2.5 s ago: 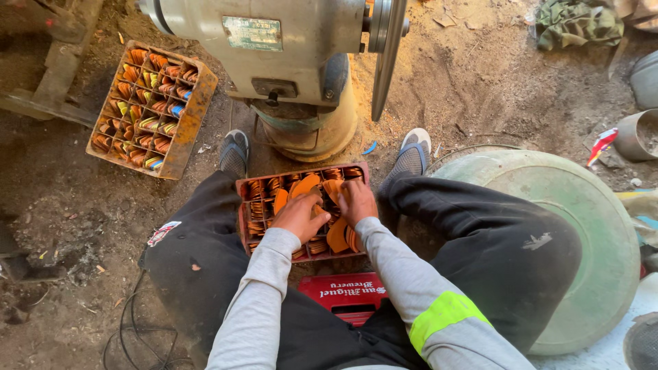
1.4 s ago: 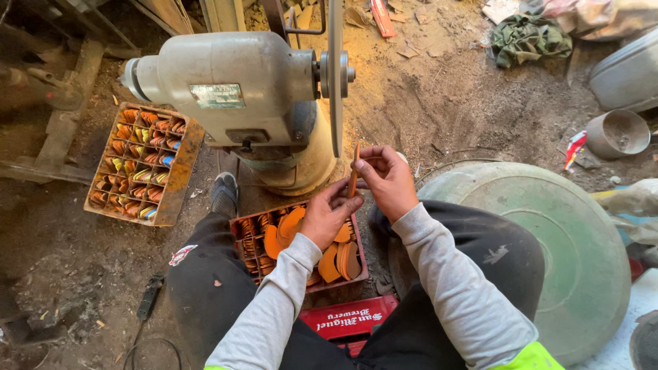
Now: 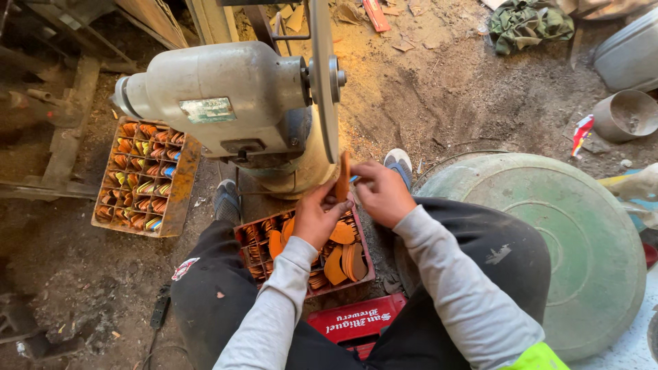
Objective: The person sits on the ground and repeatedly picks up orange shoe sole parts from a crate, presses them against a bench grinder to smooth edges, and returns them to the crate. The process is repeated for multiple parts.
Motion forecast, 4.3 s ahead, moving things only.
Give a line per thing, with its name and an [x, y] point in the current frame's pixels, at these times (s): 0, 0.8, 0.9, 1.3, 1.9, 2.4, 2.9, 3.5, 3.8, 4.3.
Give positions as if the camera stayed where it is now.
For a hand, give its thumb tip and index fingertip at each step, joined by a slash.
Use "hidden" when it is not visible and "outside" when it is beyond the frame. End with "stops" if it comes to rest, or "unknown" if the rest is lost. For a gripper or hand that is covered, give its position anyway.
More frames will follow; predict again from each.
curved orange sole piece: [343, 177] [336, 159] [334, 157] [341, 162] [334, 157] [353, 183] [337, 155] [336, 165] [340, 163] [334, 159]
left hand: [351, 204]/[339, 180] [342, 178]/[344, 167] [341, 182]/[343, 169] [348, 188]/[346, 171] [339, 184]/[341, 170] [348, 207]/[325, 203] [342, 175]/[348, 178] [344, 185]/[350, 187] [347, 184]/[349, 187] [339, 179]/[347, 180]
right hand: [362, 184]/[347, 170] [353, 169]/[340, 140] [354, 172]/[341, 144] [355, 175]/[342, 147] [351, 171]/[338, 142] [363, 185]/[355, 161] [349, 155]/[339, 144] [358, 173]/[341, 155] [357, 172]/[342, 164] [352, 169]/[338, 148]

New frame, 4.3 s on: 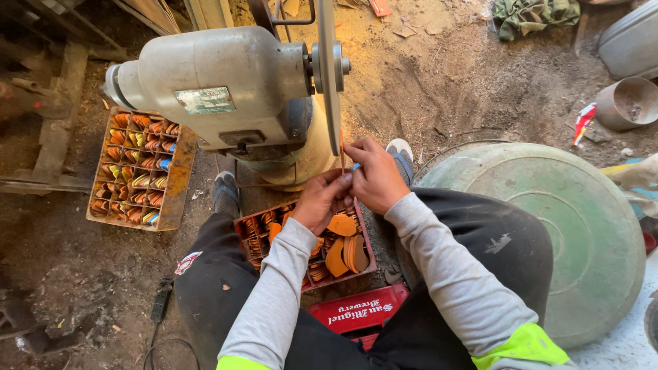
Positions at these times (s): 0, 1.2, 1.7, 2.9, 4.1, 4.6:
curved orange sole piece: [342, 156] [344, 175] [341, 146] [354, 152] [347, 183] [364, 191]
left hand: [347, 177]/[354, 178] [342, 193]/[333, 185] [346, 168]/[351, 172] [360, 183]/[352, 168] [347, 208]/[336, 180] [360, 217]/[352, 191]
right hand: [361, 167]/[347, 145] [378, 181]/[353, 175] [358, 159]/[344, 139] [352, 162]/[367, 161] [369, 193]/[355, 183] [370, 193]/[361, 186]

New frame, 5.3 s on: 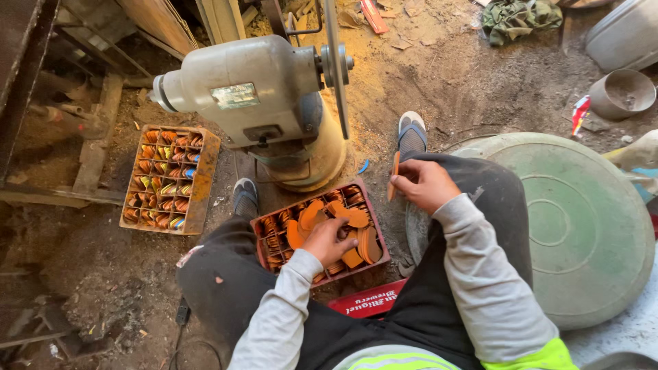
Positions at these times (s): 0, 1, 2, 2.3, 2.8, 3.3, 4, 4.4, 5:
curved orange sole piece: [394, 176] [582, 155] [419, 174] [458, 153] [442, 163] [359, 223] [352, 221] [352, 221] [360, 225]
left hand: [357, 242]/[346, 218] [293, 228]/[271, 230] [296, 245]/[274, 254] [319, 215]/[314, 217] [374, 211]/[380, 203] [323, 223]/[329, 226] [311, 218]/[313, 228] [315, 219]/[319, 227] [315, 221]/[318, 229]
right hand: [394, 179]/[395, 176] [594, 156]/[600, 133] [425, 166]/[420, 159] [470, 149]/[466, 136] [451, 173]/[441, 167] [363, 241]/[381, 215] [346, 236]/[361, 200] [348, 230]/[361, 216] [385, 195]/[389, 195]

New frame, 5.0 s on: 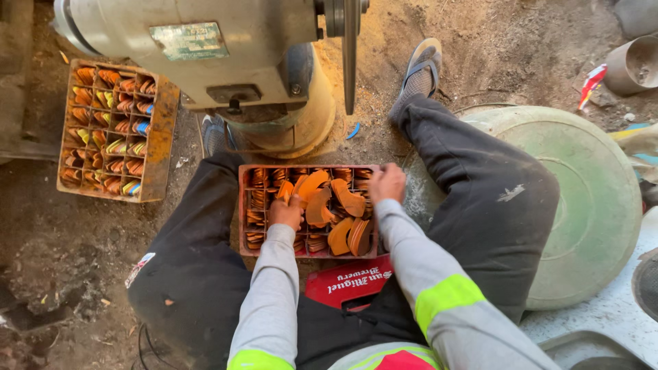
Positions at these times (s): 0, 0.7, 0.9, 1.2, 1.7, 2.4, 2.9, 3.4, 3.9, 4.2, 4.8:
curved orange sole piece: [386, 188] [384, 182] [383, 182] [384, 183] [383, 184] [385, 176] [388, 172] [374, 150] [360, 170] [363, 174] [365, 182]
thin orange sole piece: [285, 192] [285, 196] [285, 196] [285, 196] [286, 198] [302, 204] [300, 216] [310, 204] [313, 200] [314, 197] [318, 192]
left hand: [298, 192]/[301, 200] [299, 202]/[304, 207] [297, 203]/[302, 208] [297, 204]/[301, 209] [300, 204]/[301, 211] [316, 204]/[315, 208] [315, 214]/[311, 216] [325, 203]/[319, 204] [341, 201]/[334, 197] [347, 205]/[340, 204] [346, 194]/[340, 194]
right hand: [378, 164]/[382, 163] [381, 182]/[388, 183] [376, 182]/[390, 185] [382, 182]/[389, 183] [377, 185]/[388, 183] [376, 175]/[386, 174] [372, 175]/[389, 165] [360, 138]/[378, 133] [359, 146]/[369, 140] [365, 170]/[361, 149] [361, 165]/[356, 149]

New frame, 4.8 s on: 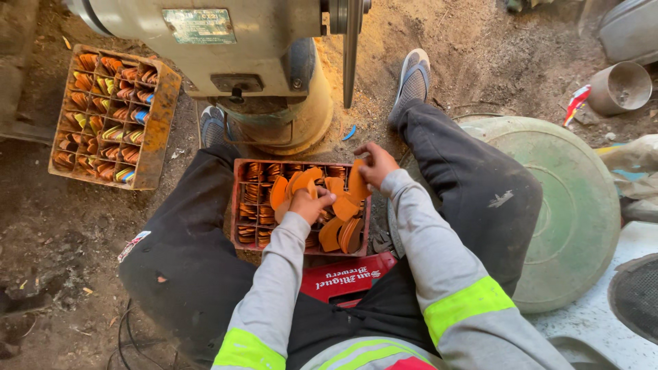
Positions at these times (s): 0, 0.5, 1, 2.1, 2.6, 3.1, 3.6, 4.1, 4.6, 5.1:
curved orange sole piece: [358, 180] [341, 195] [335, 186] [343, 196] [333, 192] [333, 192] [331, 195] [360, 171] [358, 181] [362, 183]
thin orange sole piece: [311, 189] [306, 188] [301, 181] [296, 185] [295, 184] [295, 185] hidden hidden hidden hidden
left hand: [338, 192]/[333, 192] [333, 190]/[329, 185] [327, 175]/[328, 176] [319, 179]/[319, 180] [317, 179]/[317, 180] [320, 179]/[320, 180] [332, 179]/[331, 175] [332, 177]/[336, 175] [341, 198]/[352, 184] [346, 195]/[347, 193]
right hand: [355, 165]/[350, 149] [347, 177]/[345, 166] [339, 205]/[344, 191] [350, 202]/[350, 190] [344, 202]/[339, 195] [335, 209]/[338, 192] [332, 189]/[329, 183] [365, 167]/[364, 163] [364, 174]/[368, 166] [363, 163]/[377, 152]

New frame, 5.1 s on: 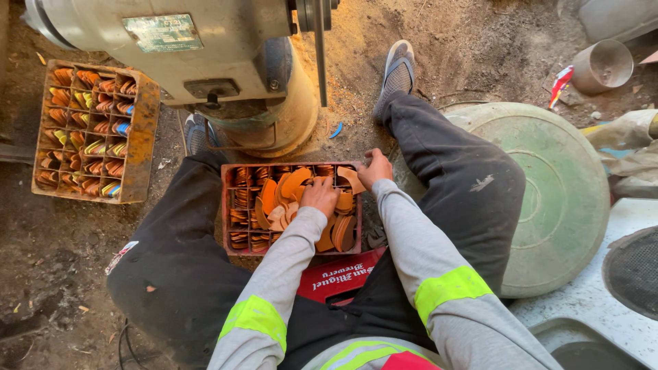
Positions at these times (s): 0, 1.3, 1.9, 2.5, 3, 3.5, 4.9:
curved orange sole piece: [342, 200] [325, 95] [340, 126] [325, 90] [337, 130] [324, 97] [324, 99]
left hand: [337, 192]/[338, 190] [332, 123]/[335, 116] [335, 151]/[326, 130] [330, 122]/[337, 117] [335, 159]/[328, 141] [330, 129]/[336, 120] [332, 128]/[336, 117]
right hand: [352, 158]/[365, 147] [339, 108]/[328, 76] [343, 131]/[335, 127] [343, 107]/[327, 75] [358, 140]/[339, 128] [343, 115]/[328, 86] [348, 114]/[330, 89]

